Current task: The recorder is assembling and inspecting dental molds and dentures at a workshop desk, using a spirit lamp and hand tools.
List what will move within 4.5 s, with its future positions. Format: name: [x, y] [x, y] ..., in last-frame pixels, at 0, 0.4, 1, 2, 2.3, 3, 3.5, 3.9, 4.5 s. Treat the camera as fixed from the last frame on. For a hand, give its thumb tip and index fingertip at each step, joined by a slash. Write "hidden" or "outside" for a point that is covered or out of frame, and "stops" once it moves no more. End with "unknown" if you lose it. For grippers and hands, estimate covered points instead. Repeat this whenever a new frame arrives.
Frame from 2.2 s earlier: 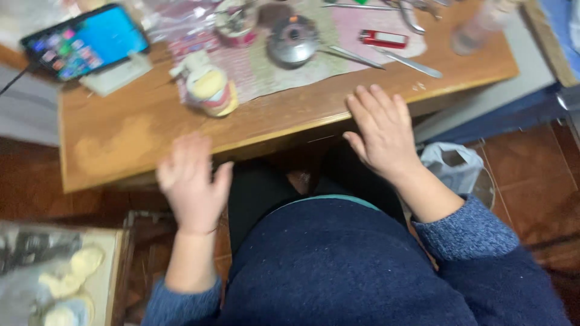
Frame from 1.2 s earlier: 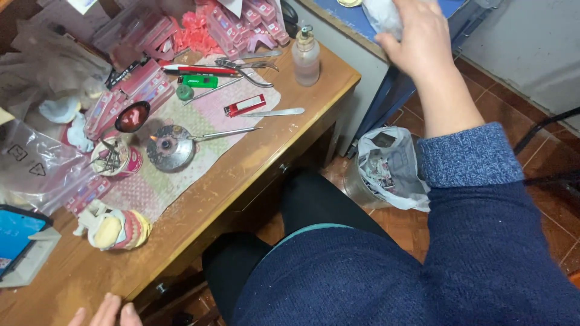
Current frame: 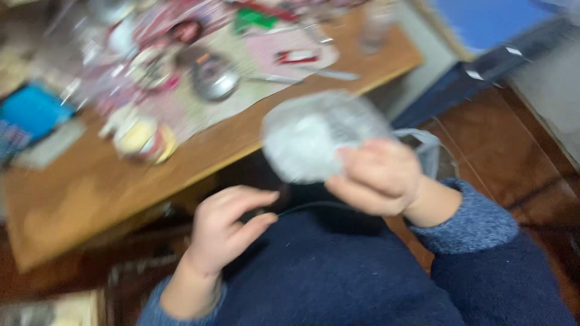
translucent white plastic bag: [319, 136] [124, 233] outside outside [9, 229] [7, 221] outside stops
handwritten paper note with colored logo: hidden hidden hidden hidden [46, 219] [35, 189] [29, 195] [11, 202] [7, 208]
left hand: [275, 219]/[271, 197] [171, 240]/[180, 230] outside/[24, 243] [42, 236]/[18, 228] [41, 243]/[6, 227] [53, 221]/[29, 215] [29, 211]/[30, 220] [30, 220]/[24, 235] [15, 233]/outside
right hand: [344, 178]/[334, 181] [177, 275]/[173, 270] [41, 264]/[42, 234] [53, 232]/[31, 231] [88, 208]/[58, 182] [53, 172]/[50, 168] [22, 175]/[27, 166] [6, 176]/[18, 164] [9, 183]/[33, 169]

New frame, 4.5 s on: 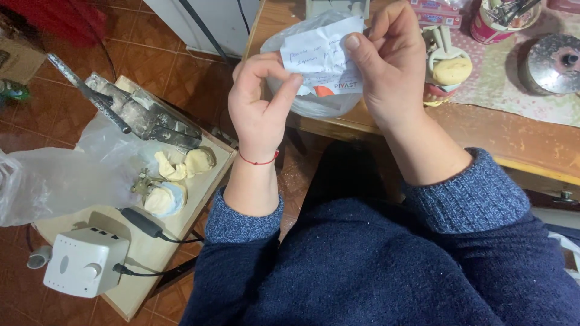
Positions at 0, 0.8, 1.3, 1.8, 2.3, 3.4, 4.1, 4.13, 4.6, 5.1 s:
handwritten paper note with colored logo: [324, 56] [315, 90] [313, 96] [313, 93] [314, 94] [316, 98] [316, 102] [316, 101] [316, 105] [319, 110]
left hand: [299, 80]/[280, 77] [288, 113]/[270, 76] [286, 128]/[277, 108] [299, 130]/[281, 95] [294, 141]/[283, 93] [293, 147]/[280, 98] [290, 150]/[280, 101] [290, 150]/[280, 102] [289, 155]/[279, 107] [290, 157]/[279, 110]
right hand: [350, 37]/[376, 41] [348, 97]/[352, 70] [345, 112]/[353, 75] [342, 123]/[355, 71] [347, 127]/[357, 72] [352, 130]/[361, 75] [353, 132]/[355, 71] [354, 132]/[355, 71] [361, 136]/[358, 77] [365, 142]/[361, 82]

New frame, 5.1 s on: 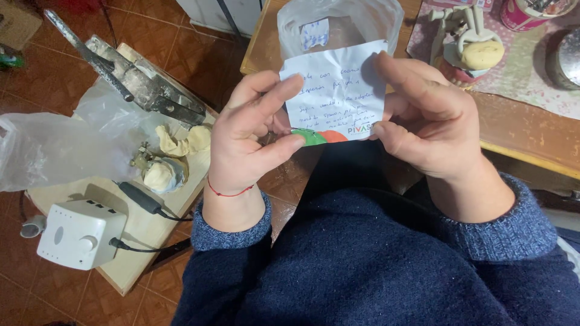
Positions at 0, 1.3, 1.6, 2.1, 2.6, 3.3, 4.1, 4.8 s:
handwritten paper note with colored logo: [335, 93] [334, 99] [332, 95] [311, 101] [321, 104] [325, 101] [326, 104] [329, 104]
left hand: [300, 143]/[293, 91] [298, 145]/[291, 91] [303, 142]/[295, 89] [306, 127]/[295, 78] [300, 113]/[297, 72] [294, 120]/[282, 92] [289, 125]/[281, 92] [291, 133]/[282, 95]
right hand: [381, 130]/[384, 64] [381, 137]/[384, 78] [378, 132]/[381, 73] [356, 166]/[356, 88] [356, 115]/[354, 99] [361, 114]/[361, 85] [363, 117]/[372, 93] [370, 113]/[400, 93]

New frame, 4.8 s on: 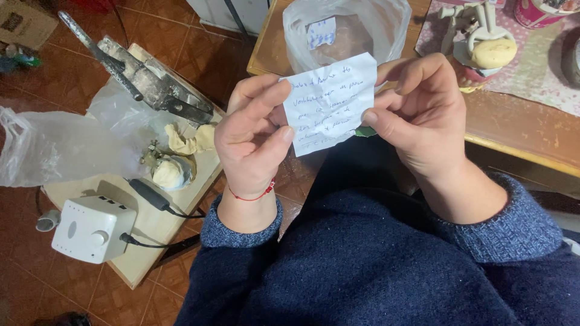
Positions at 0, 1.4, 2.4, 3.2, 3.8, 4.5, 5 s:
handwritten paper note with colored logo: [330, 103] [336, 109] [335, 108] [339, 110] [340, 111] [337, 104] [336, 102]
right hand: [371, 113]/[402, 92] [383, 121]/[427, 88] [383, 120]/[427, 84] [386, 122]/[431, 87] [388, 125]/[435, 92] [388, 114]/[429, 81] [387, 113]/[428, 80]

